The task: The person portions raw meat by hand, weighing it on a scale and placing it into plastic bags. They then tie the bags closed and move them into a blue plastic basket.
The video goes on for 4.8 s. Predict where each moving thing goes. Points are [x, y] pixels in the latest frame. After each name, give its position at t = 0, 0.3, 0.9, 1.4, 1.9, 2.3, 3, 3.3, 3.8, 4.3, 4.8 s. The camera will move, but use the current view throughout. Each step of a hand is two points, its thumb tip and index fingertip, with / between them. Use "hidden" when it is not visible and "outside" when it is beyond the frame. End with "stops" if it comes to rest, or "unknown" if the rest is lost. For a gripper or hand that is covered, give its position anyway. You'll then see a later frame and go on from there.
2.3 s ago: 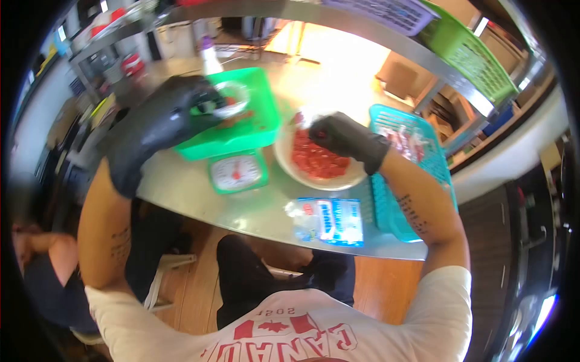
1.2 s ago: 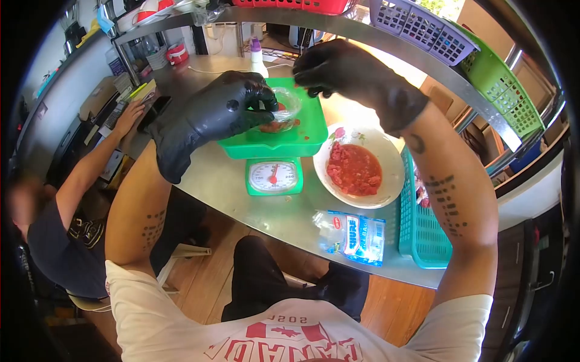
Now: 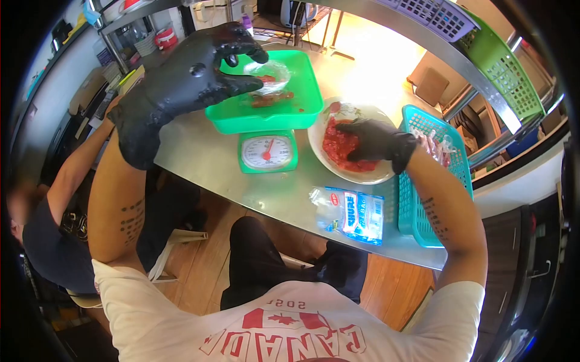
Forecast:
pinch of raw red meat: hidden [347, 137] [366, 118] [363, 126] [336, 38] [273, 69] [267, 72] stops
pinch of raw red meat: hidden hidden hidden hidden hidden hidden hidden hidden hidden [364, 141] [371, 126]
left hand: [254, 82]/[257, 56] [255, 97]/[263, 66] [249, 92]/[258, 72] [252, 88]/[253, 75] [262, 84]/[265, 70] [253, 85]/[256, 70] [255, 87]/[258, 62] [253, 67]/[258, 36] [245, 74]/[255, 38] [242, 79]/[253, 42] [245, 89]/[253, 51]
right hand: [353, 153]/[343, 130] [352, 146]/[343, 136] [364, 127]/[358, 122] [360, 134]/[353, 130] [356, 61]/[345, 40] [282, 55]/[277, 52] [344, 126]/[338, 113] [331, 127]/[333, 118] [347, 133]/[344, 127] [366, 148]/[361, 141] [375, 135]/[373, 128]

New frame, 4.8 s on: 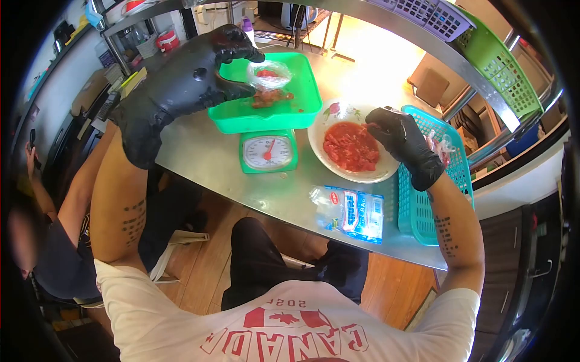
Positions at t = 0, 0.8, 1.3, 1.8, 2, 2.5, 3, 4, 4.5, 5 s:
pinch of raw red meat: [370, 126] [292, 45] hidden hidden hidden hidden hidden hidden hidden hidden
left hand: [246, 90]/[253, 53] [255, 85]/[260, 70] [245, 82]/[251, 67] [252, 83]/[256, 50] [253, 78]/[259, 46] [258, 64]/[264, 37] [255, 63]/[257, 37] [256, 65]/[249, 42] [260, 66]/[241, 48] [252, 64]/[255, 63]
right hand: [373, 134]/[371, 128] [302, 44]/[300, 40] [268, 76]/[266, 72] [281, 58]/[274, 51] [335, 50]/[324, 47] [366, 127]/[357, 118] [355, 144]/[348, 134] [372, 118]/[369, 109] [373, 132]/[370, 125] [381, 118]/[379, 119]

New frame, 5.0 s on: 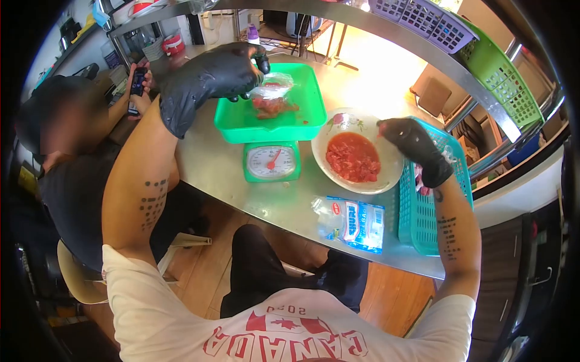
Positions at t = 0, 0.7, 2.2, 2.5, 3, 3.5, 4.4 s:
clear plastic bag of meat: [272, 95] [271, 96] [278, 78] [345, 38] [475, 134] [476, 181] [469, 179]
pinch of raw red meat: [382, 129] [272, 78] hidden hidden hidden hidden hidden
left hand: [259, 74]/[261, 73] [256, 71]/[265, 63] [271, 59]/[267, 55] outside/[348, 13] [492, 119]/[479, 110] [476, 206]/[477, 189] [480, 162]/[475, 162]
right hand: [384, 130]/[382, 131] [290, 68]/[279, 71] [384, 121]/[377, 113] [393, 42]/[376, 44] [495, 123]/[484, 116] [517, 174]/[508, 163] [498, 166]/[481, 151]

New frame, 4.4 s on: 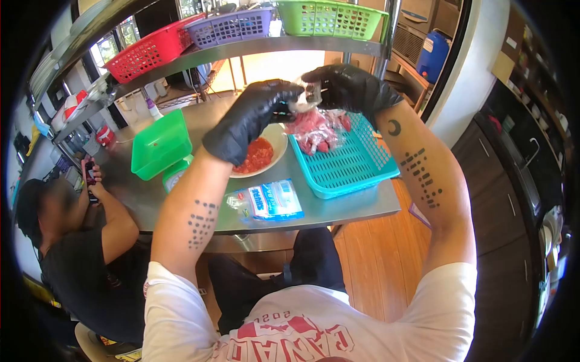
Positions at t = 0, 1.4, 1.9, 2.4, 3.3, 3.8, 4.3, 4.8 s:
clear plastic bag of meat: [306, 107] [340, 136] [341, 153] [333, 158] [335, 138] [336, 120] [361, 133] [331, 84]
left hand: [292, 88]/[300, 92] [336, 100]/[348, 101] [337, 126]/[337, 121] [341, 124]/[341, 120] [340, 90]/[335, 91] [344, 34]/[349, 33] [371, 112]/[363, 90] [327, 53]/[336, 57]
right hand: [321, 78]/[305, 81] [358, 108]/[352, 98] [364, 109]/[361, 108] [356, 134]/[350, 123] [363, 88]/[356, 71] [339, 102]/[330, 105] [336, 72]/[330, 66] [334, 59]/[323, 47]

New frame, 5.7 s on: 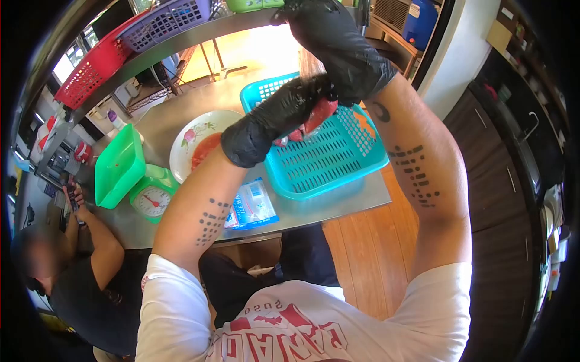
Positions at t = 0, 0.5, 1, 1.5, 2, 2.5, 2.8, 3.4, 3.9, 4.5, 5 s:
clear plastic bag of meat: [318, 107] [298, 81] [312, 121] [305, 144] [314, 136] [318, 100] [330, 129] [323, 108] [339, 109] hidden hidden
left hand: [326, 89]/[336, 89] [299, 82]/[312, 85] [318, 116]/[316, 128] [310, 132]/[326, 126] [292, 108]/[305, 89] [308, 108]/[312, 114] [347, 123]/[341, 135] [306, 91]/[322, 99] [329, 102]/[356, 107] [321, 105]/[339, 114] [329, 123]/[324, 117]
right hand: [288, 13]/[275, 13] [287, 66]/[291, 51] [303, 53]/[298, 70] [293, 45]/[294, 69] [295, 50]/[276, 56] [321, 96]/[327, 82] [334, 91]/[333, 93] [389, 89]/[393, 79] [337, 121]/[342, 116] [338, 118]/[334, 116] [333, 126]/[331, 123]

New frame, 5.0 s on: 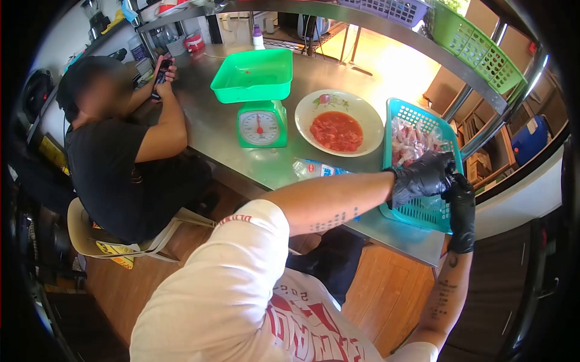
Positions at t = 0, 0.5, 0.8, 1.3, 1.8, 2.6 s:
clear plastic bag of meat: hidden [461, 166] [452, 153] [431, 152] stops
left hand: [451, 176]/[450, 169] [504, 168]/[507, 153] [465, 145]/[479, 119] [298, 170]/[303, 159] [316, 169]/[316, 164] [318, 175]/[308, 174]
right hand: [449, 180]/[447, 177] [487, 159]/[491, 144] [470, 150]/[466, 150] [482, 148]/[479, 146] [407, 167]/[417, 136] [423, 160]/[426, 146]

